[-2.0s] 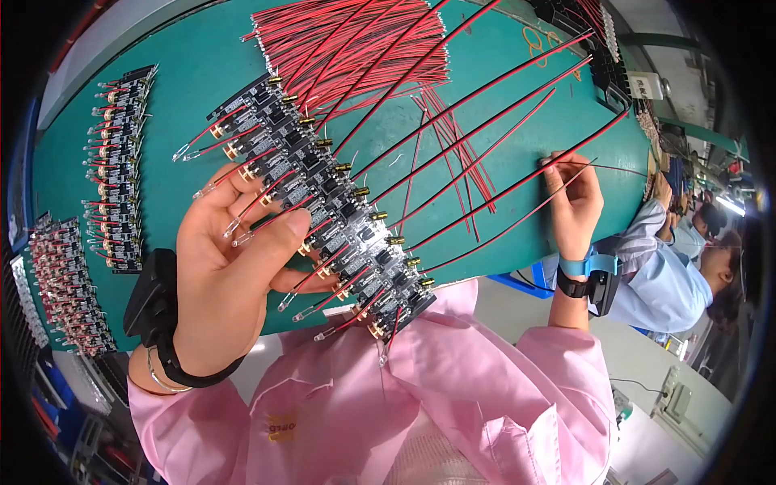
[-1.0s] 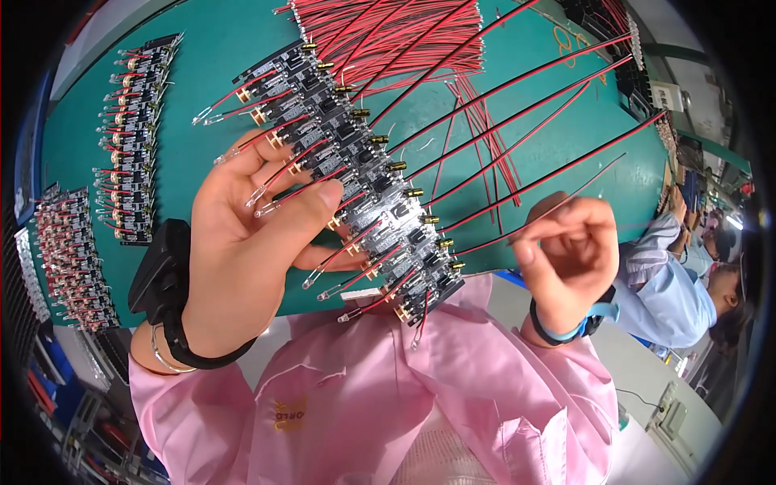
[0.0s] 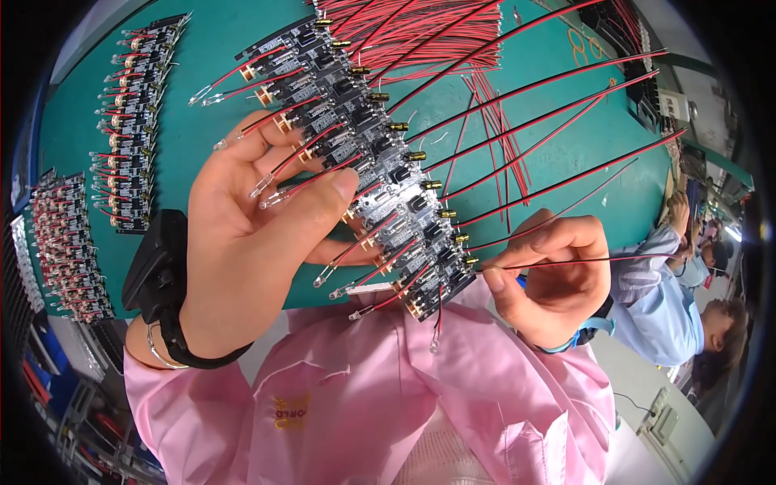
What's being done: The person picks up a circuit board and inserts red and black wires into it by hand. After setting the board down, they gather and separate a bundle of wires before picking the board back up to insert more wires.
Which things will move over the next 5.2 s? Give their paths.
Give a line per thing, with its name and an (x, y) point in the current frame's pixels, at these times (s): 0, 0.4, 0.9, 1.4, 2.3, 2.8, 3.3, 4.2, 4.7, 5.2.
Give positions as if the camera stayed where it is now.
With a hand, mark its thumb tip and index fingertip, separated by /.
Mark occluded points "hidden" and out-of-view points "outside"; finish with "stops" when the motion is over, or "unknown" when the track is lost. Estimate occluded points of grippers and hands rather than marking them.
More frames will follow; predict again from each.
black circuit board strip with LEDs: (370, 164) (300, 187) (298, 183) (299, 173) (286, 184) (284, 173) (515, 135) (617, 181) stops
small bunch of red and black wires: (500, 133) (500, 133) (500, 133) (500, 133) (500, 133) (500, 133) (500, 133) (500, 133) (443, 120) (493, 129)
red and black wire: (580, 261) (514, 292) (520, 303) (521, 315) (532, 255) (528, 223) (625, 229) (635, 238) hidden hidden
left hand: (326, 165)/(326, 112) (250, 196)/(259, 141) (250, 196)/(258, 141) (250, 189)/(254, 137) (256, 199)/(251, 148) (261, 192)/(259, 147) (296, 226)/(314, 195) (319, 246)/(329, 217) (377, 261)/(393, 229) (101, 237)/(79, 235)
right hand: (485, 274)/(537, 240) (420, 295)/(474, 266) (421, 290)/(475, 265) (419, 280)/(480, 267) (424, 285)/(458, 231) (421, 262)/(404, 253) (567, 246)/(557, 236) (605, 236)/(600, 235) (443, 171)/(480, 147) (535, 176)/(535, 174)

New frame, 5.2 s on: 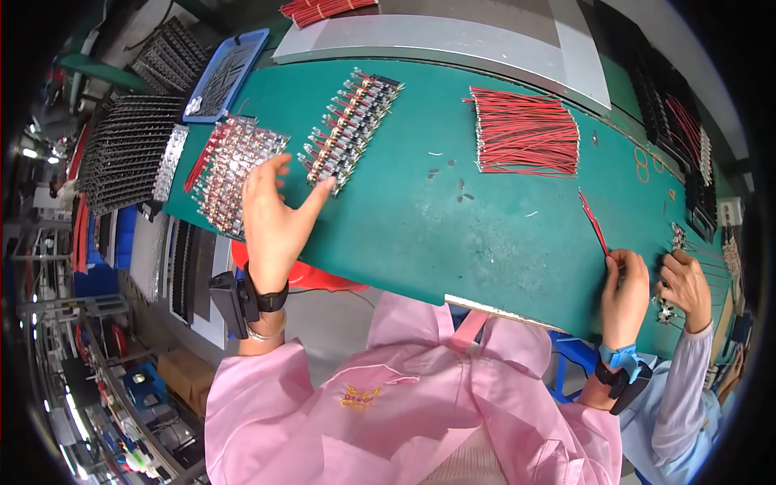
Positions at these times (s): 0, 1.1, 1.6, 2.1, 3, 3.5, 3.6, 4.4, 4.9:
black circuit board strip with LEDs: (352, 129) (398, 167) (477, 203) (507, 261) (510, 241) (514, 252) (513, 255) (519, 261) (519, 260)
small bunch of red and black wires: (595, 227) (601, 245) (601, 245) (601, 245) (590, 215) (580, 200) stops
red and black wire: hidden hidden hidden hidden hidden (616, 236) (597, 200) (612, 192) (605, 199)
left hand: (313, 176)/(292, 162) (362, 223)/(367, 228) (439, 273)/(444, 272) (488, 250)/(497, 230) (507, 239)/(504, 220) (507, 253)/(513, 231) (507, 256)/(513, 233) (515, 266)/(517, 244) (513, 262)/(513, 244)
right hand: (618, 261)/(618, 260) (408, 269)/(400, 262) (479, 283)/(470, 283) (526, 358)/(528, 357) (607, 237)/(608, 231) (621, 193)/(601, 170) (602, 193)/(582, 176) (564, 212)/(580, 192) (587, 203)/(582, 190)

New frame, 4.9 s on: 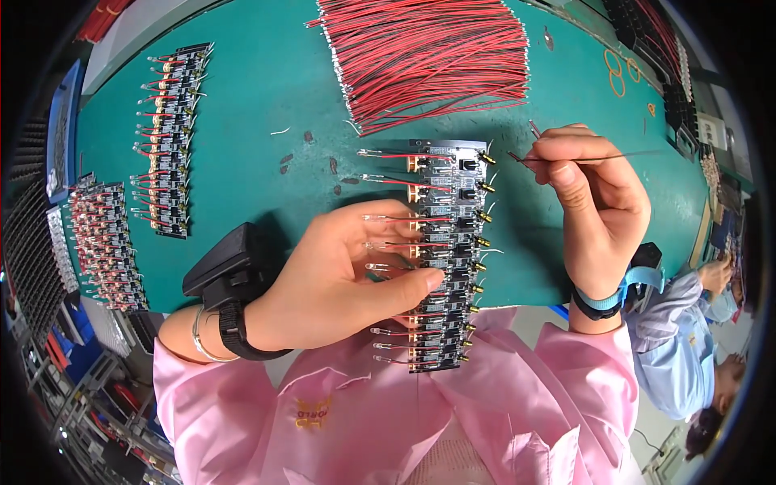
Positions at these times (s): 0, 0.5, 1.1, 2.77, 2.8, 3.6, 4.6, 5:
red and black wire: (588, 159) (600, 180) (599, 216) (590, 239) (590, 239) (594, 201) (609, 208) (603, 204)
red and black wire: hidden hidden hidden hidden hidden hidden (633, 183) (647, 159)
right hand: (554, 165)/(543, 141) (520, 175)/(522, 159) (509, 186)/(522, 179) (505, 189)/(523, 188) (504, 189)/(523, 188) (552, 176)/(562, 169) (639, 156)/(639, 135) (644, 157)/(643, 135)

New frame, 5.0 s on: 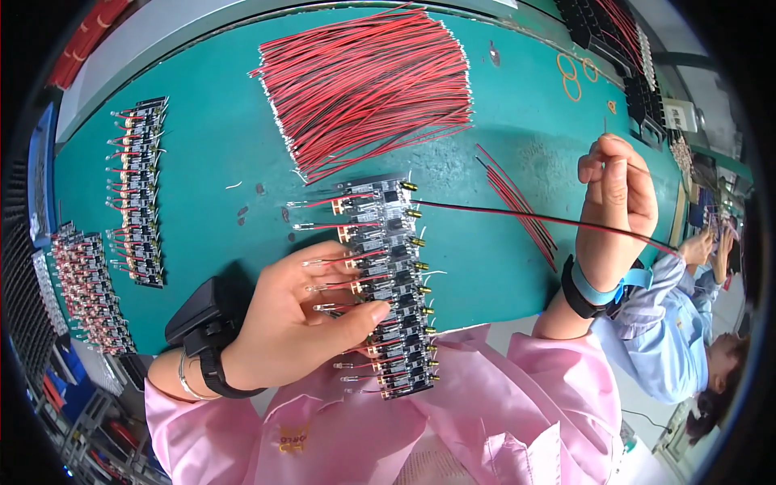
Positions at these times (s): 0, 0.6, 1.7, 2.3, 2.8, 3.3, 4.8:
red and black wire: (555, 219) (549, 182) (551, 196) (552, 201) (551, 204) (542, 206) (539, 181)
red and black wire: (604, 164) (558, 172) (543, 221) (540, 242) (535, 237) (537, 238) (538, 207)
left hand: (383, 314)/(379, 273) (381, 303)/(371, 265) (390, 309)/(388, 260) (392, 308)/(390, 258) (394, 307)/(391, 262) (392, 314)/(389, 270) (385, 300)/(379, 262)
right hand: (600, 162)/(598, 139) (495, 183)/(501, 167) (448, 217)/(448, 203) (438, 230)/(448, 215) (438, 231)/(447, 217) (436, 231)/(445, 221) (523, 189)/(531, 166)

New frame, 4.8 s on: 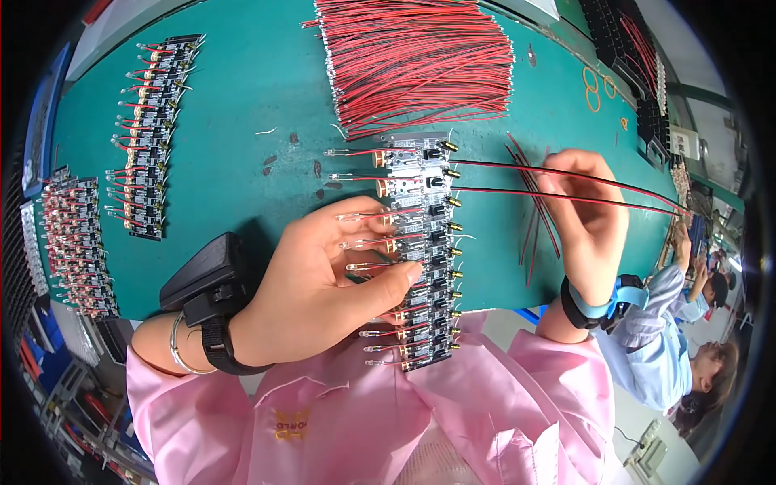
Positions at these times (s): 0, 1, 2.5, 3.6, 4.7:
black circuit board strip with LEDs: (423, 251) (422, 251) (428, 250) (431, 254) (438, 264)
red and black wire: (576, 175) (582, 173) (585, 175) (586, 190) (589, 216)
red and black wire: (572, 198) (577, 196) (581, 196) (581, 207) (583, 234)
red and black wire: hidden (597, 247) (571, 229) (573, 233) (584, 233)
left hand: (418, 273)/(411, 235) (421, 274)/(415, 236) (419, 275)/(416, 230) (422, 273)/(408, 245) (425, 292)/(427, 252)
right hand: (550, 184)/(560, 164) (553, 234)/(553, 201) (473, 224)/(482, 213) (472, 226)/(480, 215) (480, 240)/(476, 221)

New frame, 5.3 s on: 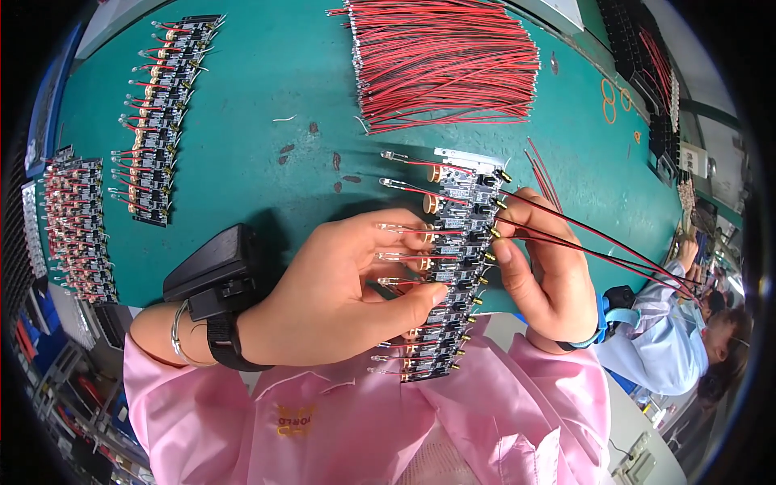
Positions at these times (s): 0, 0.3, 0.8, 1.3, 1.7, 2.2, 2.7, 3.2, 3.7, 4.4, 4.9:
red and black wire: (605, 235) (612, 258) (602, 234) (603, 231) (603, 231) (604, 239) (591, 264) (587, 259) (588, 266) (591, 263) (591, 259)
red and black wire: (597, 255) (606, 277) (590, 250) (591, 256) (589, 255) (590, 265) (582, 283) (569, 282) (574, 289) (575, 286) (580, 278)
red and black wire: (597, 252) (609, 255) (600, 239) (587, 238) (594, 264) (596, 265) (596, 278) (590, 278) (591, 270) (591, 271) (586, 257)
left hand: (441, 293)/(437, 251) (444, 302)/(437, 265) (439, 298)/(430, 261) (427, 306)/(439, 244) (440, 297)/(434, 260) (437, 304)/(434, 254) (437, 304)/(437, 246) (437, 305)/(438, 251) (440, 304)/(429, 263) (425, 309)/(437, 252) (426, 303)/(436, 247)
right hand: (498, 247)/(497, 221) (507, 259)/(502, 237) (498, 249)/(502, 234) (499, 249)/(504, 237) (500, 254)/(510, 248) (495, 256)/(507, 252) (495, 252)/(506, 248) (499, 260)/(509, 255) (508, 260)/(526, 259) (497, 255)/(512, 253) (499, 254)/(514, 250)

